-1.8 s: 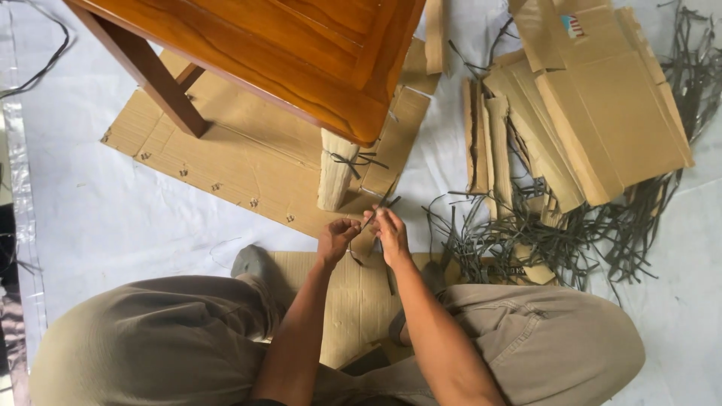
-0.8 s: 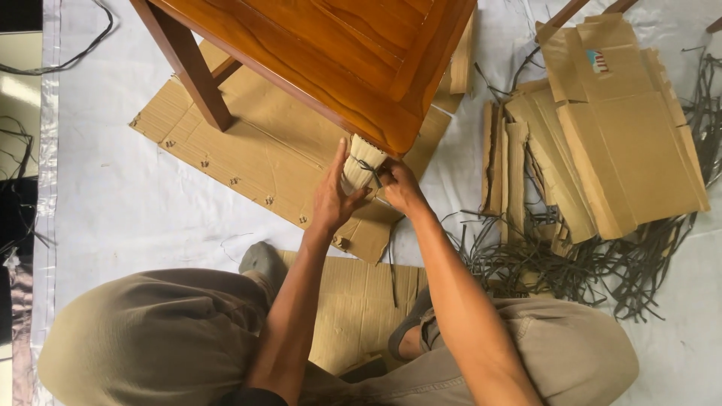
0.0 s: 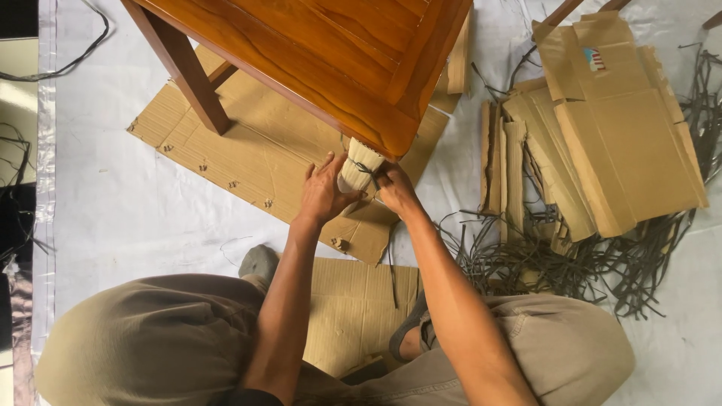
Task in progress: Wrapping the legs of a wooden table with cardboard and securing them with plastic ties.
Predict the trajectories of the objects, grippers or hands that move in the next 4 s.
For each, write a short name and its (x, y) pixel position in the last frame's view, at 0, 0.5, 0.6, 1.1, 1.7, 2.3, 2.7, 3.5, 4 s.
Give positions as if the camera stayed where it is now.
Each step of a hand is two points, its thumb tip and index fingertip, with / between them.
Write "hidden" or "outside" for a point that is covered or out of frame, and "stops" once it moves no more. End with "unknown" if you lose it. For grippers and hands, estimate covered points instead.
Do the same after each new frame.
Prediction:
black plastic tie: (372, 186) (342, 163) (340, 176) (340, 191) (358, 198) (360, 190) (362, 198) (355, 195) (357, 192)
left hand: (360, 197)/(346, 154) (333, 183)/(336, 161) (337, 179)/(336, 172) (345, 183)/(347, 186) (357, 189)/(352, 192) (360, 191)/(357, 196) (363, 195)/(356, 197) (358, 208)/(355, 209) (352, 187)/(351, 193)
right hand: (377, 177)/(369, 174) (381, 177)/(380, 178) (381, 179)/(379, 179) (379, 185)/(380, 181) (363, 191)/(365, 192) (364, 197)/(367, 193) (363, 197)/(361, 194) stops

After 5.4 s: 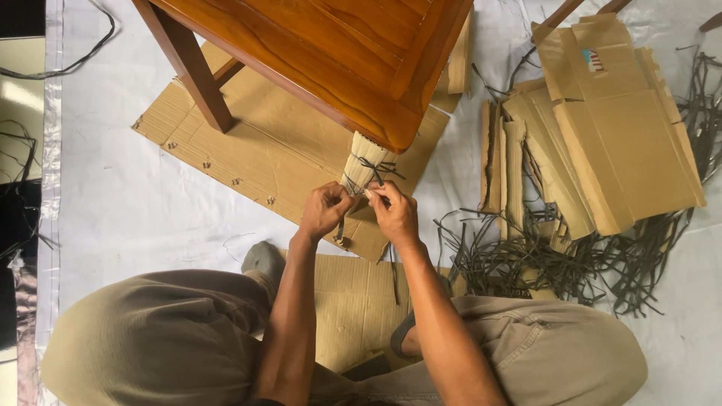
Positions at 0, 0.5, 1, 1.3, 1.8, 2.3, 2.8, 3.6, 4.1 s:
left hand: (352, 201)/(347, 209) (351, 191)/(344, 201) (349, 183)/(345, 192) (354, 192)/(348, 202) (360, 194)/(354, 204) (358, 190)/(362, 183) (358, 187)/(361, 184) stops
right hand: (371, 192)/(370, 190) (388, 179)/(389, 184) (384, 187)/(383, 188) (375, 196)/(369, 189) (364, 193)/(359, 185) stops

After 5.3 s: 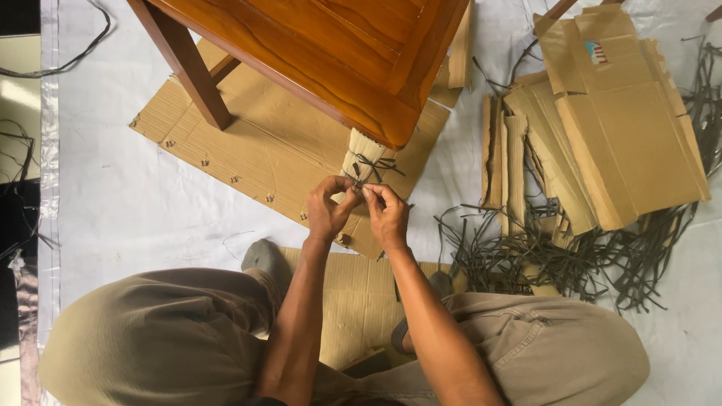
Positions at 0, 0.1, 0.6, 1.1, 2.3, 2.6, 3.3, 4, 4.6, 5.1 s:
black plastic tie: hidden hidden hidden hidden (448, 234) (446, 232) (430, 215) (376, 233) (401, 187) (376, 173)
left hand: (354, 191)/(352, 188) (353, 191)/(352, 189) (344, 181)/(345, 180) (358, 179)/(354, 180) (375, 196)/(368, 201) (387, 234)/(383, 234) (374, 247)/(372, 248) (369, 220)/(367, 222) (336, 164)/(335, 161) (343, 157)/(351, 155)
right hand: (364, 191)/(361, 189) (364, 190)/(361, 189) (371, 192)/(368, 190) (366, 197)/(368, 198) (410, 220)/(412, 220) (453, 239)/(452, 239) (425, 229)/(426, 222) (377, 238)/(376, 237) (402, 187)/(402, 180) (377, 183)/(373, 177)

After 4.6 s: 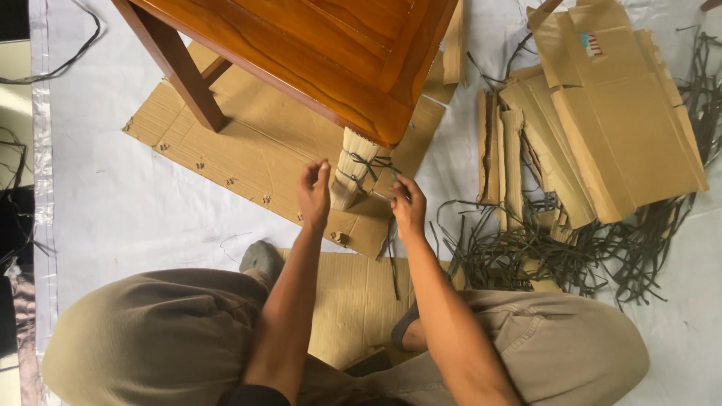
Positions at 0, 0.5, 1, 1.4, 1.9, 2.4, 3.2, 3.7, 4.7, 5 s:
black plastic tie: (394, 183) (368, 169) (328, 176) (357, 199) (344, 212) (339, 214) (338, 205) stops
left hand: (328, 161)/(327, 159) (335, 154)/(343, 152) (320, 186)/(322, 182) (327, 199)/(327, 202) (342, 203)/(340, 205) (346, 207)/(343, 207) (344, 217)/(344, 215) (336, 199)/(340, 204) (343, 213)/(343, 204) (346, 217)/(342, 213)
right hand: (396, 183)/(395, 176) (371, 180)/(366, 174) (374, 186)/(370, 186) (360, 206)/(360, 205) (349, 220)/(345, 216) (353, 220)/(346, 216) stops

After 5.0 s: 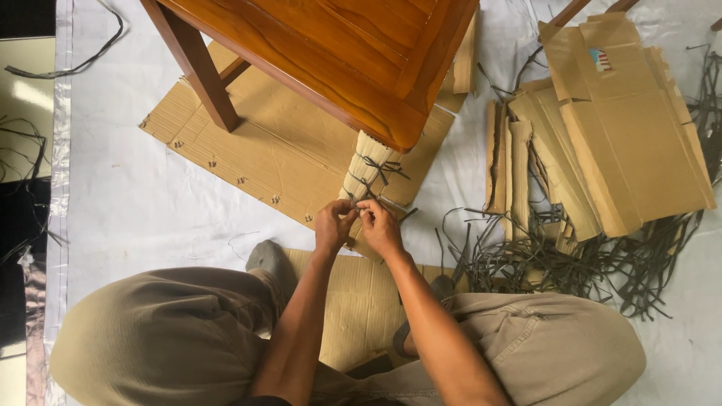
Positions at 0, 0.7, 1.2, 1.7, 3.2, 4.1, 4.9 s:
left hand: (358, 214)/(354, 210) (348, 201)/(345, 203) (349, 201)/(350, 201) (349, 206)/(358, 201) (357, 197)/(357, 202) stops
right hand: (363, 213)/(358, 207) (375, 202)/(377, 200) (383, 203)/(383, 200) (369, 209)/(366, 202) (362, 205)/(360, 200) (367, 205)/(365, 200) (365, 204)/(358, 198)

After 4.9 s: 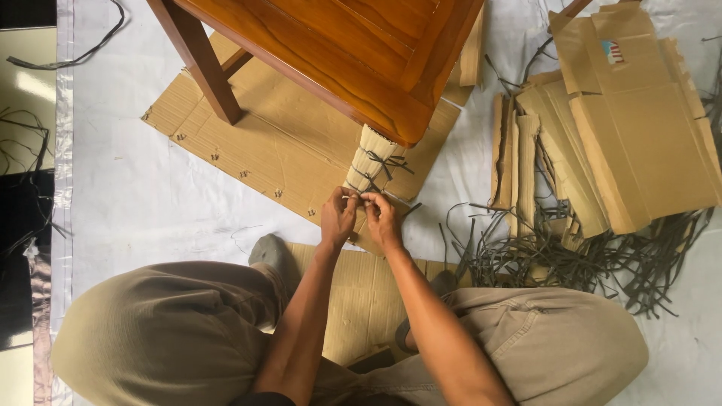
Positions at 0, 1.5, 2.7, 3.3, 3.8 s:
left hand: (355, 198)/(356, 197) (354, 196)/(348, 195) (362, 197)/(357, 205) (382, 222)/(377, 228) (383, 241)/(379, 244)
right hand: (366, 204)/(359, 197) (372, 206)/(375, 207) (365, 224)/(367, 226) (423, 237)/(425, 235) (436, 249)/(441, 250)

